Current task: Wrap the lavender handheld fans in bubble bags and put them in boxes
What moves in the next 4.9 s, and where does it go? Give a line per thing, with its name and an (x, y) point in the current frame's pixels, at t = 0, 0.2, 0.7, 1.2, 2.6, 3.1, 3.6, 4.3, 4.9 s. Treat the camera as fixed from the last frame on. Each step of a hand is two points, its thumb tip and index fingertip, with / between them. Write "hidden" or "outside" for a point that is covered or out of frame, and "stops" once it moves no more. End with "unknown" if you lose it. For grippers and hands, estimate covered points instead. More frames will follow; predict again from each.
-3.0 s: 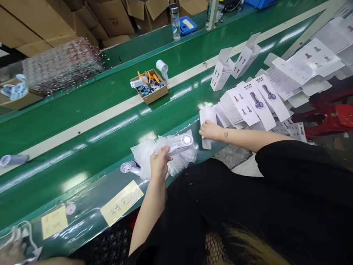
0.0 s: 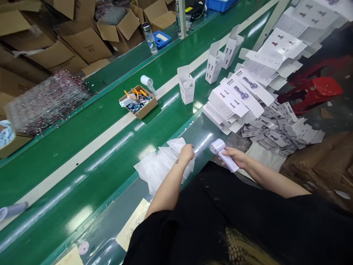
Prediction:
lavender handheld fan: (224, 155) (219, 158) (204, 153) (206, 156) (205, 152) (188, 146) (163, 149) (184, 138) hidden
clear bubble bag: (179, 147) (183, 140) (184, 147) (184, 145) (206, 153) (189, 146) (163, 150) (183, 138) hidden
white fan box: hidden hidden hidden hidden hidden (226, 99) (199, 134) (193, 135) (193, 135)
left hand: (193, 151)/(194, 148) (185, 142)/(183, 143) (189, 154)/(188, 154) (188, 152)/(189, 151) (210, 166)/(200, 139) (184, 149)/(176, 147) (152, 156)/(148, 159) (178, 141)/(172, 141) (198, 140)/(200, 130)
right hand: (221, 153)/(219, 150) (217, 156)/(211, 154) (203, 152)/(200, 148) (202, 156)/(199, 151) (215, 148)/(215, 150) (241, 104)/(235, 101) (193, 129)/(195, 131) (200, 144)/(197, 133) (198, 145)/(197, 129)

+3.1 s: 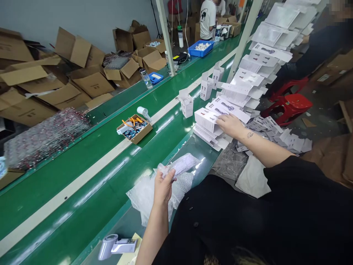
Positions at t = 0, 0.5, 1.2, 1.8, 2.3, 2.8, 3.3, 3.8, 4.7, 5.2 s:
lavender handheld fan: (180, 166) (156, 171) (175, 158) hidden hidden hidden hidden hidden hidden hidden
clear bubble bag: (179, 166) (155, 172) (173, 159) hidden hidden hidden hidden hidden hidden hidden
white fan box: (208, 121) (189, 153) (186, 154) (185, 154) (170, 124) (169, 118) (176, 111) stops
lavender handheld fan: (116, 246) (116, 246) (116, 246) (116, 246) (116, 246) (112, 249) (168, 169) (205, 165) (201, 174) (200, 173)
clear bubble bag: hidden hidden hidden hidden hidden hidden hidden (179, 171) (177, 165) (176, 160)
left hand: (174, 170)/(167, 168) (144, 179)/(140, 183) (168, 162)/(163, 162) (188, 160)/(190, 150) (144, 176)/(142, 175) (120, 237)/(115, 249) (166, 176)/(166, 174) (186, 181)/(187, 181) (183, 170)/(186, 170) (188, 170)/(190, 171)
right hand: (221, 124)/(216, 122) (182, 149)/(185, 151) (191, 163)/(188, 153) (190, 164)/(187, 149) (176, 129)/(170, 118) (172, 115)/(167, 110) (163, 167)/(163, 167) (199, 163)/(200, 160) (193, 171)/(192, 164) (191, 169)/(196, 162)

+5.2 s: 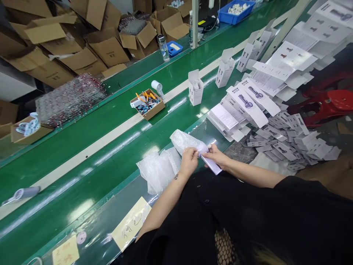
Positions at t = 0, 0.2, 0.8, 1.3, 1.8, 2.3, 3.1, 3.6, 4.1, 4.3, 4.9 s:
lavender handheld fan: (209, 160) (211, 161) (212, 170) (204, 160) (189, 161) (173, 145) hidden hidden hidden hidden hidden
clear bubble bag: (186, 143) (189, 147) (197, 157) (203, 159) (188, 161) (170, 145) hidden hidden hidden hidden hidden
white fan box: hidden hidden hidden (225, 120) (225, 120) (209, 132) (193, 138) (191, 106) (189, 97) (188, 93) (188, 93)
pile of bubble bags: (159, 169) (159, 169) (159, 169) (159, 169) (159, 169) (159, 169) (159, 169) (159, 169) (159, 169) (163, 171) (166, 172)
left hand: (197, 154)/(199, 155) (199, 159)/(201, 159) (198, 165)/(202, 166) (195, 159)/(195, 148) (191, 160)/(193, 156) (164, 150)/(156, 149) (196, 144)/(196, 138) (185, 149)/(185, 148) (161, 172)/(162, 174) (165, 179)/(154, 178) (170, 175)/(164, 169)
right hand: (201, 154)/(207, 148) (203, 155)/(206, 148) (216, 164)/(218, 167) (215, 153)/(217, 153) (226, 133)/(231, 135) (209, 145)/(213, 141) (198, 149)/(196, 139) (198, 112)/(194, 101) unknown

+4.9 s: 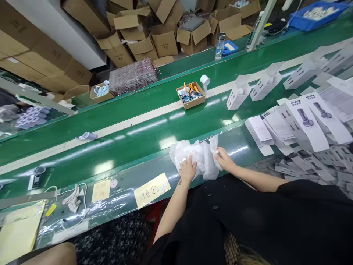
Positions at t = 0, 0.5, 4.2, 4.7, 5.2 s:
clear bubble bag: (215, 152) (207, 157) hidden hidden hidden
bunch of white fan boxes: hidden hidden (329, 133) (330, 135) (328, 160)
left hand: (195, 163)/(190, 156) (197, 160)/(196, 152) (313, 139)/(309, 139) (295, 140)/(293, 140) (299, 153)/(302, 155)
right hand: (214, 155)/(212, 152) (210, 152)/(210, 146) (339, 138)/(342, 130) (341, 135)/(342, 134) (349, 167)/(351, 169)

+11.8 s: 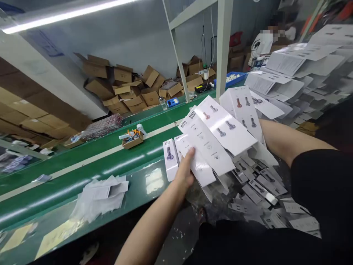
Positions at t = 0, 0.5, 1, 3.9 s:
bunch of white fan boxes: (221, 136) (206, 121) (209, 121) hidden
left hand: (194, 148)/(194, 146) (189, 125)/(181, 127) (203, 133)/(195, 126) (241, 183)/(234, 179)

